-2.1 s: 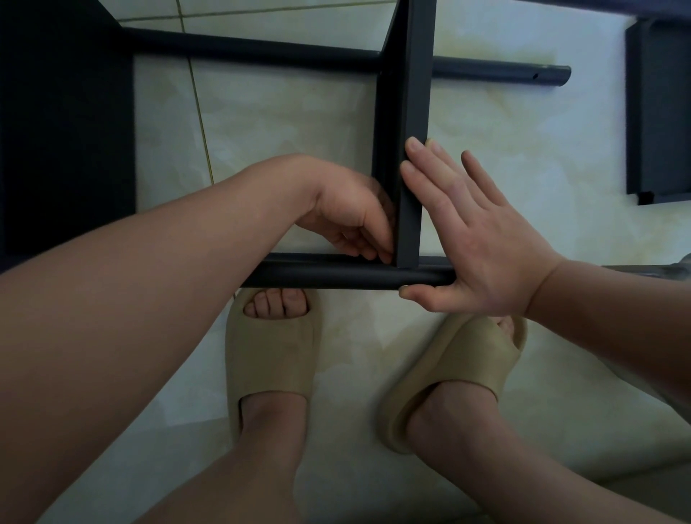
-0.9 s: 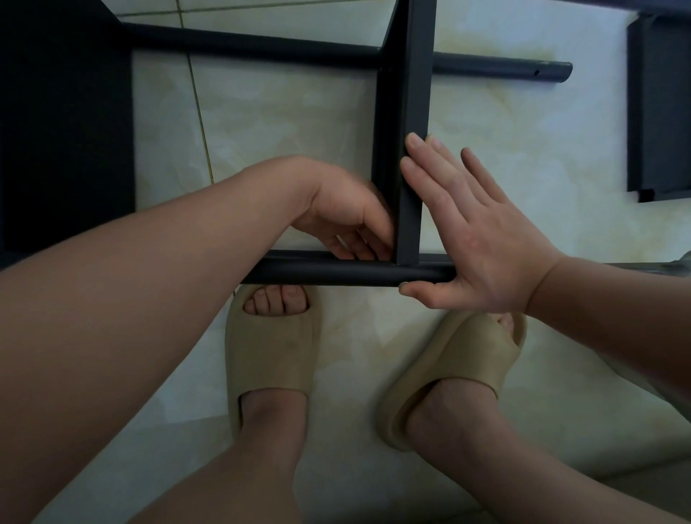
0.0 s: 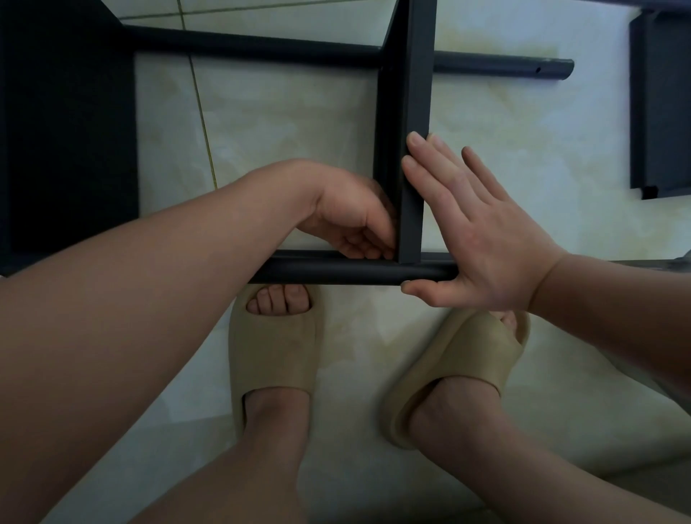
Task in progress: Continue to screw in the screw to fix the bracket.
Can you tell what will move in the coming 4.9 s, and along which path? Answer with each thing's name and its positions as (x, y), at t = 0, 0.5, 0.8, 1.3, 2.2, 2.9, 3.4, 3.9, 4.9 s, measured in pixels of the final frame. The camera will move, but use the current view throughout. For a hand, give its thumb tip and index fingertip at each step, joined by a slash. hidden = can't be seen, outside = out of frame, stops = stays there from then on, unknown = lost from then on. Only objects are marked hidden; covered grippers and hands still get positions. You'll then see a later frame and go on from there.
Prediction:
black metal shelf rack frame: (399, 146) (399, 146) (399, 146) (398, 138) (427, 140) (423, 129) (410, 108) (414, 103) (417, 96)
left hand: (390, 254)/(398, 258) (392, 244)/(405, 246) (389, 253)/(398, 251) (388, 241)/(400, 243) (430, 133)/(420, 137) outside outside (513, 104)/(463, 145) (527, 109)/(452, 141)
right hand: (399, 274)/(414, 154) (400, 273)/(413, 155) (398, 273)/(414, 155) (400, 274)/(411, 156) (603, 206)/(612, 25) (643, 14)/outside (553, 190)/(531, 125) (533, 258)/(525, 221) (589, 166)/(574, 161)

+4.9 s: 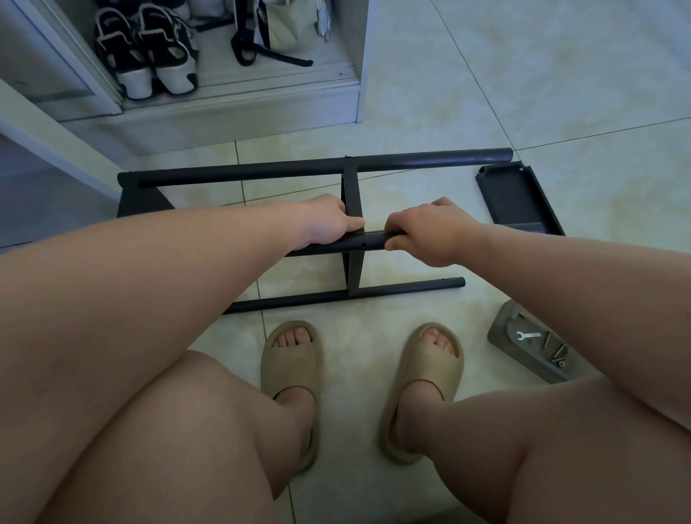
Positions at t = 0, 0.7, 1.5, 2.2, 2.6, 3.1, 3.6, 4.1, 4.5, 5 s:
silver screw: hidden hidden hidden hidden (532, 323) (591, 281) (428, 248) (362, 257) stops
left hand: (361, 219)/(346, 231) (363, 214)/(352, 197) (541, 316)/(547, 311) (520, 312)/(534, 283) (517, 320)/(526, 283) (499, 335)/(478, 317) (351, 254)/(348, 260) (330, 221)/(323, 236) (353, 240)/(343, 252) (355, 241)/(343, 245)
right hand: (385, 232)/(391, 233) (443, 260)/(434, 222) (566, 342)/(556, 312) (522, 323)/(520, 316) (541, 331)/(544, 329) (593, 292)/(576, 277) (440, 240)/(429, 242) (378, 252)/(372, 255) (377, 256)/(375, 255) (369, 271)/(370, 267)

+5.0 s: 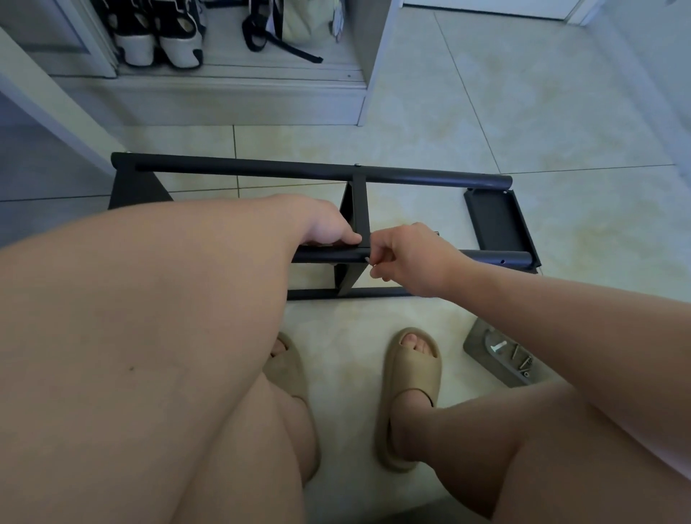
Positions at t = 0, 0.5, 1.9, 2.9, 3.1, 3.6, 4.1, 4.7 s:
silver screw: (367, 259) hidden (376, 240) stops
small silver nut: hidden hidden hidden (497, 333) (504, 328) (529, 312) (573, 283) hidden
left hand: (360, 240)/(345, 243) (361, 240)/(353, 254) (358, 192)/(364, 192) (502, 332)/(488, 331) (495, 334)/(497, 341) (497, 331)/(484, 337) (515, 252)/(503, 276) (347, 207)/(373, 239)
right hand: (374, 271)/(376, 267) (368, 263)/(372, 265) (408, 257)/(407, 229) (512, 339)/(504, 325) (495, 344)/(489, 333) (510, 342)/(507, 334) (581, 292)/(570, 277) (404, 220)/(387, 199)

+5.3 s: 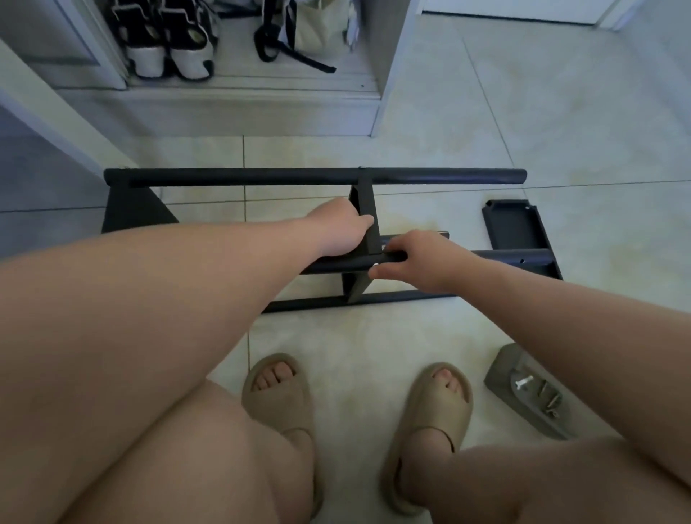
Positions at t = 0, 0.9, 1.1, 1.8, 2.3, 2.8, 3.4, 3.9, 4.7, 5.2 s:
black metal shelf rack frame: (364, 236) (389, 285) (389, 284) (390, 283) (390, 286) (401, 291) stops
silver screw: (376, 265) (392, 342) (392, 342) (394, 337) stops
left hand: (368, 214)/(349, 233) (384, 288)/(380, 305) (385, 289)/(380, 304) (345, 282)/(372, 287) (360, 309)/(364, 309) (382, 312)/(388, 316) (387, 314)/(391, 320) stops
right hand: (367, 270)/(388, 268) (386, 349)/(414, 264) (388, 349)/(398, 235) (384, 339)/(395, 236) stops

